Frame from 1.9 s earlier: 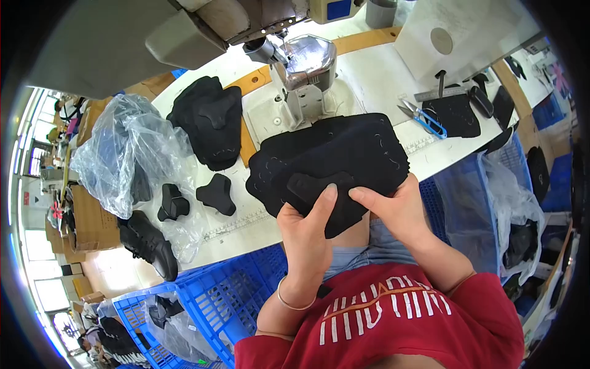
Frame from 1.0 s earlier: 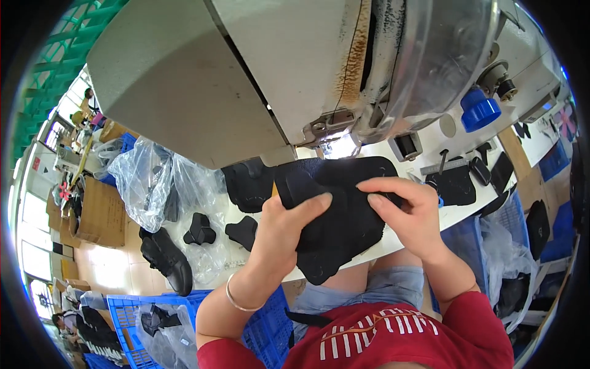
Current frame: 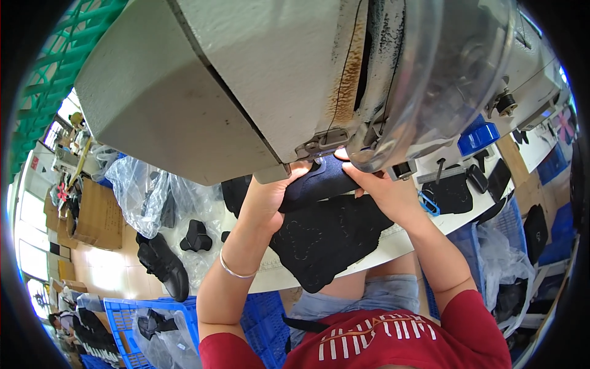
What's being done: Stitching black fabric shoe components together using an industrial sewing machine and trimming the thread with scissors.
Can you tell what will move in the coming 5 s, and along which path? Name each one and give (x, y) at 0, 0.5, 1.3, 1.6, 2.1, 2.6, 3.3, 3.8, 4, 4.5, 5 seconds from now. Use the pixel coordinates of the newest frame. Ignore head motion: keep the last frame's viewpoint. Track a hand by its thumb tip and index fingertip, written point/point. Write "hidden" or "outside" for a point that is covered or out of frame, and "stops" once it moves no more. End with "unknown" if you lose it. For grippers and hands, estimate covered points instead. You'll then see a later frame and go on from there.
left hand: (305, 166)/(303, 157) (306, 167)/(305, 159) (304, 168)/(302, 158) (300, 167)/(300, 157) (298, 168)/(303, 159) (305, 173)/(310, 162) (314, 180)/(325, 178) (324, 183)/(324, 174) (321, 184)/(324, 179) stops
right hand: (351, 170)/(349, 171) (352, 172)/(350, 173) (362, 180)/(368, 175) (317, 196)/(334, 216) (319, 194)/(337, 215) (339, 185)/(343, 198) (343, 183)/(358, 198) (346, 178)/(354, 200) (342, 190)/(356, 209) (346, 185)/(350, 199) (345, 182)/(347, 193)

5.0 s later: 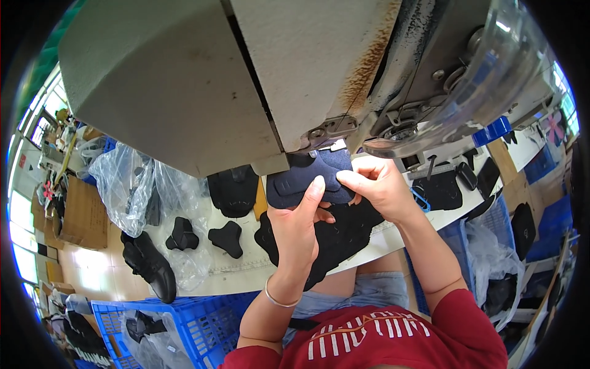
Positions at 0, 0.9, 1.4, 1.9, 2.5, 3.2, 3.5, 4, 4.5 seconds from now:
black fabric shoe panel with patch: (310, 179) (307, 175) (313, 171) (313, 166) (311, 165) (308, 165) (310, 166) (287, 175) (294, 176)
left hand: (319, 181)/(316, 176) (316, 175)/(316, 175) (310, 163)/(308, 162) (306, 155)/(302, 154) (301, 154)/(295, 152) (297, 156)/(295, 151) (301, 161)/(299, 152) (305, 164)/(302, 156) (280, 158)/(282, 151)
right hand: (340, 177)/(341, 188) (332, 171)/(336, 186) (327, 177)/(327, 193) (351, 240)/(347, 240) (375, 232)/(369, 233) (371, 234)/(368, 234) (371, 234)/(367, 234) (362, 226)/(358, 226) (299, 190)/(297, 200)

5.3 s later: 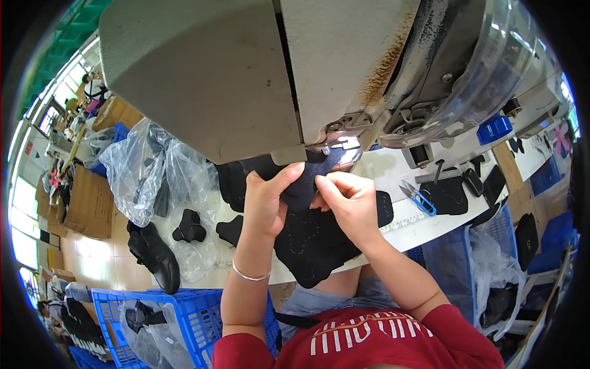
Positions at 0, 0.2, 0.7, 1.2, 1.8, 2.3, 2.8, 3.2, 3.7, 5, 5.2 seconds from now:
black fabric shoe panel with patch: (300, 180) (300, 179) (297, 180) (300, 186) (309, 186) (310, 188) (306, 183) (304, 173) (322, 162) (294, 181) (307, 181)
left hand: (299, 166)/(300, 160) (300, 167)/(302, 163) (308, 174)/(299, 160) (322, 182)/(304, 167) (323, 181)/(316, 170) (336, 194)/(330, 188) (331, 184)/(328, 181) (317, 172)/(318, 175) (312, 158)/(314, 155) (302, 155)/(298, 145) (313, 158)/(308, 139)
right hand: (318, 181)/(313, 193) (319, 182)/(317, 193) (329, 185)/(329, 195) (344, 181)/(348, 191) (347, 195)/(349, 207) (350, 192)/(355, 204) (346, 183)/(353, 199) (336, 175)/(335, 189) (347, 211)/(340, 215) (311, 199)/(317, 202) (312, 186)/(329, 204)

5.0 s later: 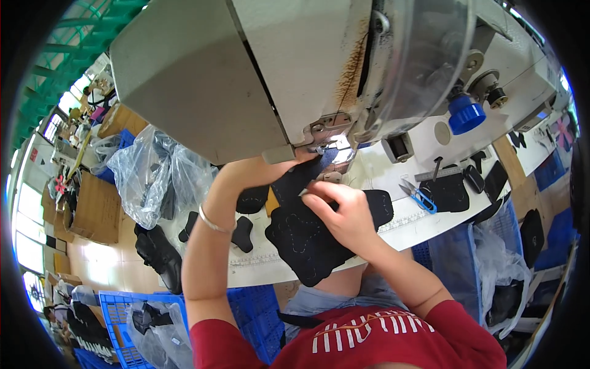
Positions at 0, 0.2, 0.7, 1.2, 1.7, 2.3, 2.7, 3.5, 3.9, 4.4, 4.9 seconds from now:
black fabric shoe panel with patch: (297, 180) (309, 180) (303, 187) (305, 186) (307, 189) (337, 188) (340, 184) (333, 179) (331, 178) (331, 172) (329, 170)
left hand: (304, 155)/(301, 146) (314, 158)/(310, 140) (301, 152)/(307, 132) (312, 158)/(314, 135) (314, 158)/(315, 143) (326, 163)/(326, 153) (331, 166)/(328, 150) (326, 170)/(326, 166) (315, 162)/(315, 150) (304, 153)/(304, 141) (297, 156)/(298, 151)
right hand: (312, 196)/(319, 200) (314, 185)/(330, 202) (317, 179)/(343, 198) (322, 177)/(345, 196) (326, 177)/(343, 196) (355, 167)/(355, 179) (359, 164)/(361, 169) (354, 168)/(356, 174) (346, 178)/(344, 187) (351, 163)/(349, 175) (352, 162)/(350, 173)

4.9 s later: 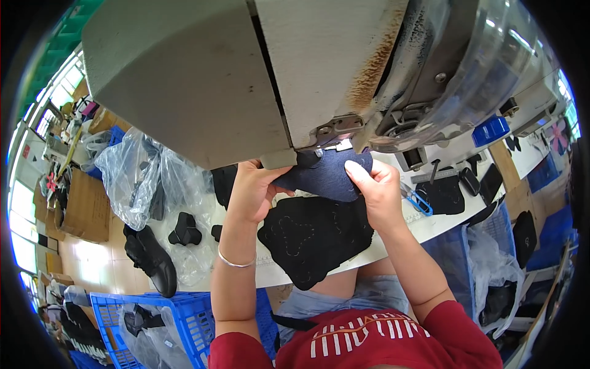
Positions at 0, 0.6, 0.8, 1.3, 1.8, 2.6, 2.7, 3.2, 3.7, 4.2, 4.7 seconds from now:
black fabric shoe panel with patch: (323, 173) (323, 173) (324, 172) (323, 172) (322, 172) (318, 174) (316, 173) (299, 186) (237, 168) stops
black three-lobed patch: (217, 232) (217, 232) (217, 232) (217, 232) (217, 232) (217, 232) (217, 232) (217, 232) (217, 232) (209, 249) (256, 233)
left hand: (289, 158)/(289, 152) (298, 165)/(299, 164) (297, 164)/(297, 160) (303, 165)/(304, 165) (301, 165)/(303, 162) (301, 162)/(306, 159) (301, 163)/(307, 160) (277, 180)/(276, 171) (230, 190)/(223, 171) (233, 237)/(226, 227) (288, 231)/(286, 227)
right hand: (347, 165)/(345, 177) (347, 167)/(345, 180) (345, 170)/(345, 185) (352, 164)/(350, 169) (351, 164)/(349, 169) (380, 155)/(377, 164) (374, 152)/(371, 156) (394, 139)/(386, 148) (345, 219)/(349, 207) (340, 220)/(345, 205) (348, 216)/(347, 208)

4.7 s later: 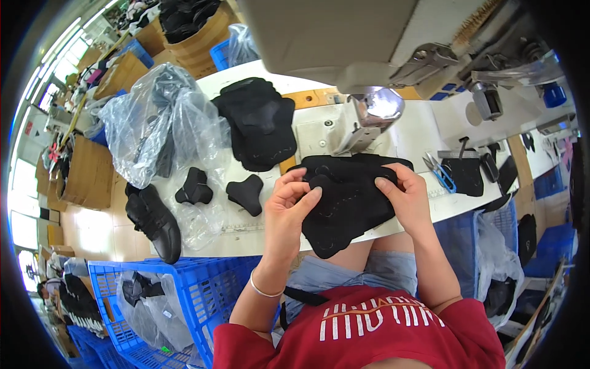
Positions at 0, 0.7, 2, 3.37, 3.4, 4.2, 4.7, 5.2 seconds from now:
black fabric shoe panel: (350, 198) (343, 204) (355, 204) (369, 189) (370, 188) (377, 192) (381, 190) (384, 183)
black three-lobed patch: (312, 175) (314, 191) (248, 200) (353, 194) (355, 194) (353, 203) (356, 202) (359, 193)
left hand: (316, 191)/(314, 186) (330, 198)/(325, 194) (252, 206)/(238, 202) (335, 198)/(331, 198) (336, 199)/(332, 198) (353, 204)/(354, 193) (359, 202)/(358, 193) (363, 198)/(362, 188)
right hand: (379, 181)/(378, 172) (388, 179)/(386, 170) (390, 189)/(389, 183) (381, 201)/(377, 189) (376, 203)/(375, 191) (382, 208)/(379, 196) (380, 205)/(379, 193) (383, 199)/(382, 186)

